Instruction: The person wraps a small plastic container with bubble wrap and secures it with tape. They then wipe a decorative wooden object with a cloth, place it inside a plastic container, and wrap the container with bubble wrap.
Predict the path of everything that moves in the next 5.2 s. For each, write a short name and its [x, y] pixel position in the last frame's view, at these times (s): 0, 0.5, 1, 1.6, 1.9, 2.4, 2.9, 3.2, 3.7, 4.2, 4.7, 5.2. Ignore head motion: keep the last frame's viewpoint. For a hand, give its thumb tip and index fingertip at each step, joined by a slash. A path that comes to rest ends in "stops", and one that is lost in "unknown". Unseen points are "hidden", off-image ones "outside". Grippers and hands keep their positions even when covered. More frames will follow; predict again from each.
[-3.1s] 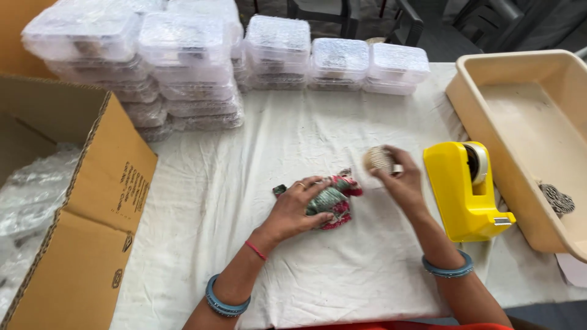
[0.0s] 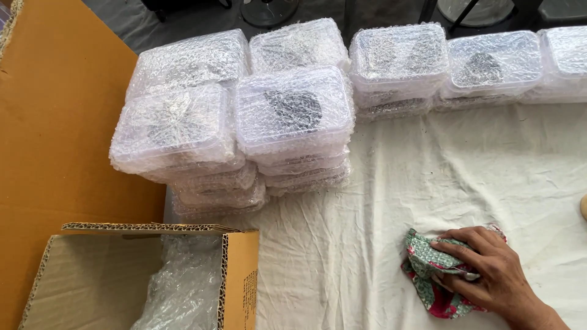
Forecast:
green and red patterned cloth: [442, 272] [442, 271] [457, 279] [482, 312] [580, 299] [535, 261] [452, 223] [523, 279] outside stops
clear plastic container with hinged lid: hidden hidden hidden [528, 327] [449, 271] [439, 249] [428, 253] [433, 247] [433, 249] [444, 271] [445, 270] [429, 265]
right hand: [438, 276]/[435, 244] [439, 275]/[433, 241] [458, 278]/[451, 247] [460, 277]/[451, 261] [536, 254]/[543, 233] [501, 236]/[510, 219] [445, 225]/[444, 206] [509, 261]/[508, 234] [467, 266]/[464, 246] [459, 293]/[472, 280] [456, 301]/[468, 289] [445, 283]/[449, 275]

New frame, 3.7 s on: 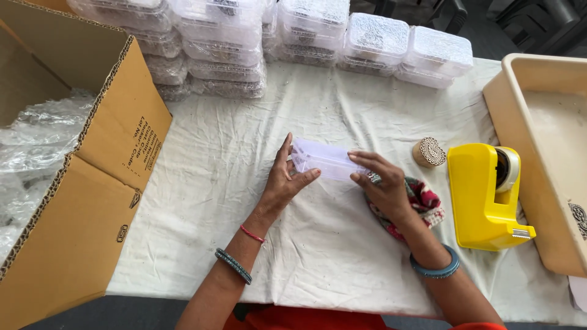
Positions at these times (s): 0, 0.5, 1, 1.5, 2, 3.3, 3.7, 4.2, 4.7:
green and red patterned cloth: [417, 204] [417, 204] [417, 204] [417, 204] [417, 204] [291, 152] [299, 170] [309, 164] [309, 170]
clear plastic container with hinged lid: [328, 160] [330, 169] [331, 170] [321, 167] [333, 173] [315, 175] [304, 174] [302, 173] [293, 167]
left hand: [319, 173]/[289, 134] [336, 188]/[301, 135] [342, 196]/[305, 142] [336, 188]/[299, 141] [331, 200]/[303, 134] [281, 157]/[304, 161] [286, 154]/[302, 155] [282, 156]/[295, 148] [269, 160]/[283, 146]
right hand: [350, 175]/[350, 158] [336, 185]/[344, 166] [332, 187]/[339, 172] [326, 171]/[328, 160] [347, 128]/[353, 132] [294, 177]/[293, 150] [316, 181]/[308, 160] [323, 182]/[317, 163] [307, 180]/[303, 166]

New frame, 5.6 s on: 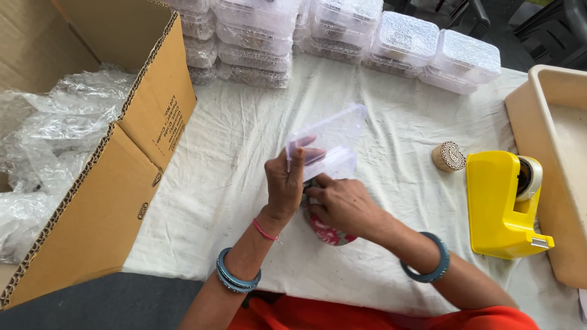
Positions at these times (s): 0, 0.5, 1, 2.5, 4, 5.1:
green and red patterned cloth: [326, 220] [342, 209] [330, 213] [316, 202] [335, 146] [311, 161]
clear plastic container with hinged lid: [326, 154] [340, 158] [308, 140] [311, 141] [316, 171] [300, 202]
left hand: [297, 145]/[310, 136] [325, 162]/[332, 158] [269, 134]/[290, 129] [282, 145]/[301, 137] [283, 137]/[308, 133] [278, 143]/[293, 140]
right hand: [314, 205]/[311, 195] [331, 195]/[335, 178] [334, 197]/[324, 188] [311, 187]/[322, 178] [330, 151]/[334, 134] [299, 158]/[301, 138]

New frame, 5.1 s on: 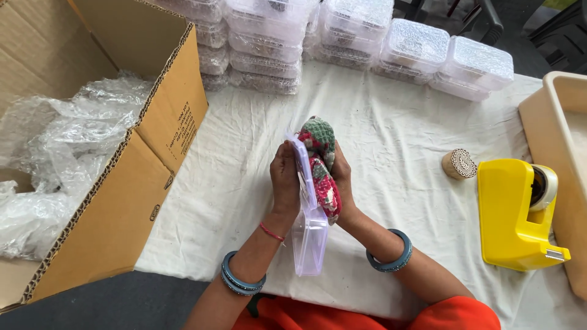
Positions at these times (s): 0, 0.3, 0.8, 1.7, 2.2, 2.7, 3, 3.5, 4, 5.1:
green and red patterned cloth: [320, 165] [290, 182] [339, 166] [332, 201] [361, 178] [366, 170] [339, 184] [361, 173] [344, 184] [500, 236]
clear plastic container with hinged lid: [308, 206] [279, 210] [283, 187] [285, 167] [323, 164] [305, 142] [301, 135] [332, 139] [357, 142] [376, 134]
left hand: [287, 146]/[303, 144] [290, 157]/[305, 149] [302, 148]/[312, 147] [246, 131]/[265, 132] [300, 136]/[296, 133] [275, 135]/[272, 135] [269, 139]/[268, 138] [315, 157]/[312, 150] [319, 149]/[314, 147] [354, 113]/[353, 122]
right hand: [309, 162]/[311, 142] [297, 193]/[296, 168] [339, 174]/[340, 155] [324, 220]/[325, 201] [365, 160]/[358, 157] [369, 156]/[366, 146] [342, 172]/[340, 171] [353, 168]/[364, 153] [342, 184]/[343, 170] [444, 167]/[460, 144]

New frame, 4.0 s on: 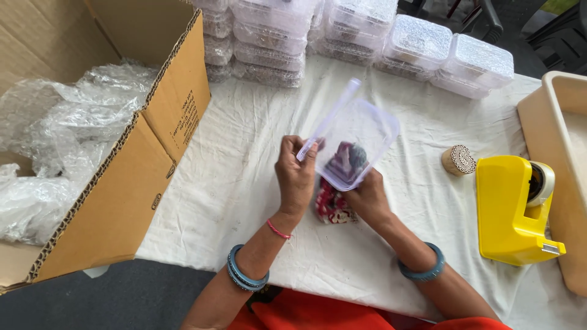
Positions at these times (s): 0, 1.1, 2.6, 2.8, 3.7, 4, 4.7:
green and red patterned cloth: [340, 182] [495, 228] stops
carved wooden block: [458, 160] [448, 156] [361, 149] [361, 149] [361, 149] [361, 149] [377, 133]
clear plastic container with hinged lid: [353, 139] [372, 131] [361, 148] [359, 151] [374, 136] stops
left hand: [316, 146]/[311, 144] [349, 110]/[348, 120] [342, 124]/[349, 126] [346, 151]/[347, 132] [359, 125]/[361, 111] [365, 132]/[361, 109] [353, 163]/[363, 114]
right hand: [338, 181]/[339, 167] [437, 164]/[452, 142] [397, 138]/[385, 129] [371, 151]/[377, 131] [399, 134]/[401, 122] [391, 148]/[398, 119] [383, 165]/[394, 118]

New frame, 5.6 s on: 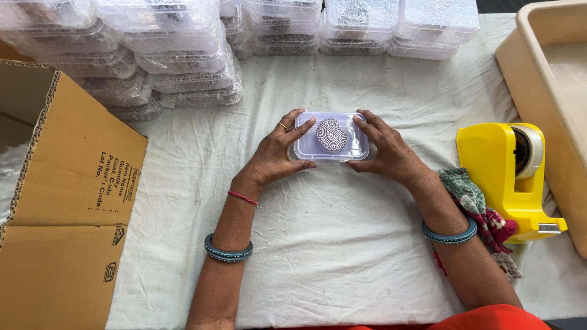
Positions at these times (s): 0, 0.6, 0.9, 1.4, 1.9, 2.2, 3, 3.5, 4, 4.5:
clear plastic container with hinged lid: [330, 137] [330, 136] [333, 128] [333, 127] [331, 128] [330, 124] [336, 123] stops
bubble wrap sheet: [11, 170] [11, 170] [11, 170] [11, 170] [11, 170] [11, 170] outside outside outside [336, 254]
left hand: [316, 173]/[317, 118] [315, 171]/[314, 118] [317, 160]/[307, 105] [343, 178]/[334, 129] [335, 156]/[307, 103] [310, 153]/[296, 120] outside outside outside [321, 145]/[302, 141]
right hand: [350, 167]/[353, 115] [348, 167]/[352, 114] [348, 162]/[361, 104] [344, 158]/[363, 102] [346, 159]/[366, 105] [346, 155]/[367, 108] [342, 161]/[359, 115] [342, 164]/[358, 118] [338, 166]/[356, 118] [329, 187]/[326, 144]

